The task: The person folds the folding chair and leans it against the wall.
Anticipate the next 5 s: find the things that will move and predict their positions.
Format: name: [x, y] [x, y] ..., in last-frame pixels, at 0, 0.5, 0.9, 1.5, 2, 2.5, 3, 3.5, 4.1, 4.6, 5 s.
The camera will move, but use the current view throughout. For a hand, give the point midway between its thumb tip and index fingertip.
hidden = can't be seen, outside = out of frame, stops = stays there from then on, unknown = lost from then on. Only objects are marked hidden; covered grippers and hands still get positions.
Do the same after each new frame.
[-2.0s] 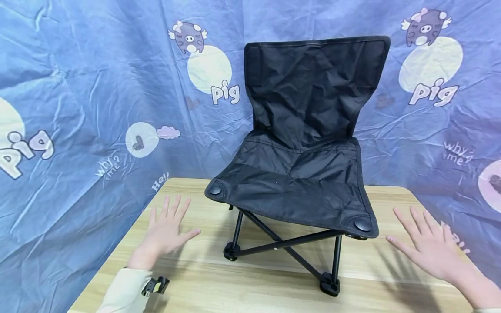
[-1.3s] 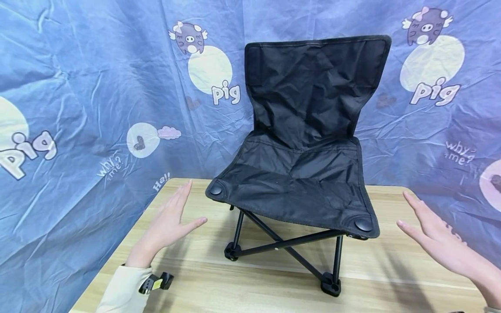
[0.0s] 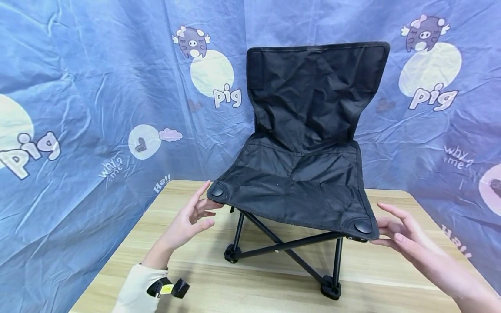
left hand: [215, 201] [220, 199] [216, 197] [217, 196] [218, 195] [220, 194] [221, 191] [223, 186] [227, 181] [229, 178] [232, 174]
right hand: [395, 220] [381, 232] [380, 233] [379, 233] [379, 231] [379, 230] [376, 224] [372, 215] [370, 204] [367, 198] [365, 192]

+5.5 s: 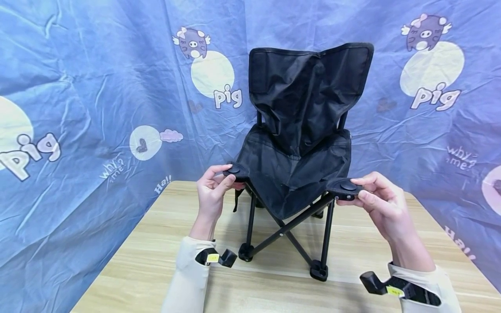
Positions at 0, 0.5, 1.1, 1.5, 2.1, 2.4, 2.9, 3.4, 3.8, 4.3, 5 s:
left hand: [236, 172] [240, 170] [247, 166] [251, 165] [255, 163] [258, 161] [265, 160] [274, 161] [277, 160] [282, 160] [285, 162]
right hand: [363, 189] [359, 184] [357, 179] [355, 175] [352, 171] [350, 170] [345, 167] [344, 167] [340, 166] [337, 165] [337, 164]

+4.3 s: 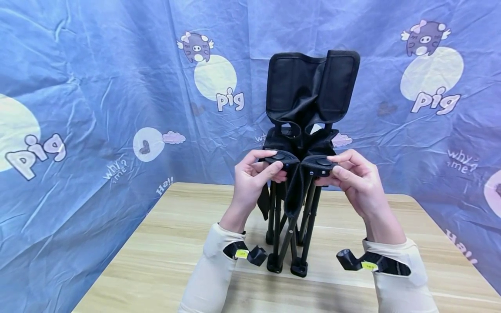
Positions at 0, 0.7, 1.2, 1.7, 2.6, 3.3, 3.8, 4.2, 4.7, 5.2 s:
left hand: [283, 161] [286, 162] [283, 161] [283, 161] [267, 160] [252, 182] [251, 203] [257, 222] [264, 243] [270, 252]
right hand: [337, 165] [337, 165] [334, 166] [334, 165] [350, 169] [348, 188] [335, 210] [326, 230] [320, 249] [314, 260]

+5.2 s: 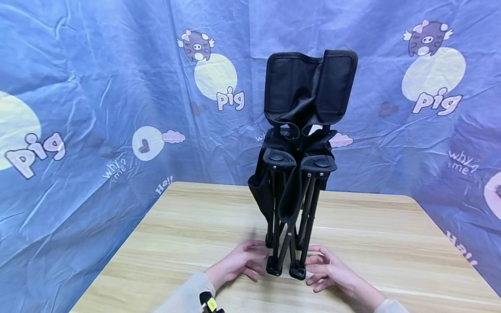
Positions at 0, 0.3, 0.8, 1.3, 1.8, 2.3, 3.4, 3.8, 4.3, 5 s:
black folding chair: [298, 163] [298, 163] [298, 163] [298, 163] [298, 163] [297, 160] [297, 154] [297, 152] [297, 150] [296, 148]
left hand: [270, 253] [274, 257] [279, 265] [279, 265] [280, 264] [280, 260] [280, 250] [281, 248] [281, 243] [281, 237]
right hand: [314, 262] [311, 267] [306, 270] [306, 273] [305, 270] [305, 266] [304, 256] [304, 252] [304, 248] [304, 242]

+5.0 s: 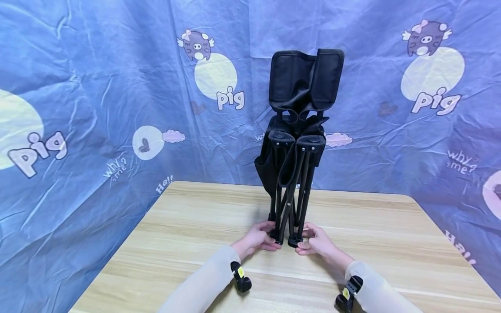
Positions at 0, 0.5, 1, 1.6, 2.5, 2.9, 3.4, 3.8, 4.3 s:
black folding chair: [296, 147] [294, 145] [294, 143] [293, 141] [292, 138] [292, 137] [291, 136] stops
left hand: [281, 236] [281, 232] [280, 229] [281, 224] [280, 219] [280, 216] [279, 213] stops
right hand: [304, 241] [304, 237] [304, 234] [303, 228] [302, 222] [301, 219] [301, 216] [301, 215] [301, 212]

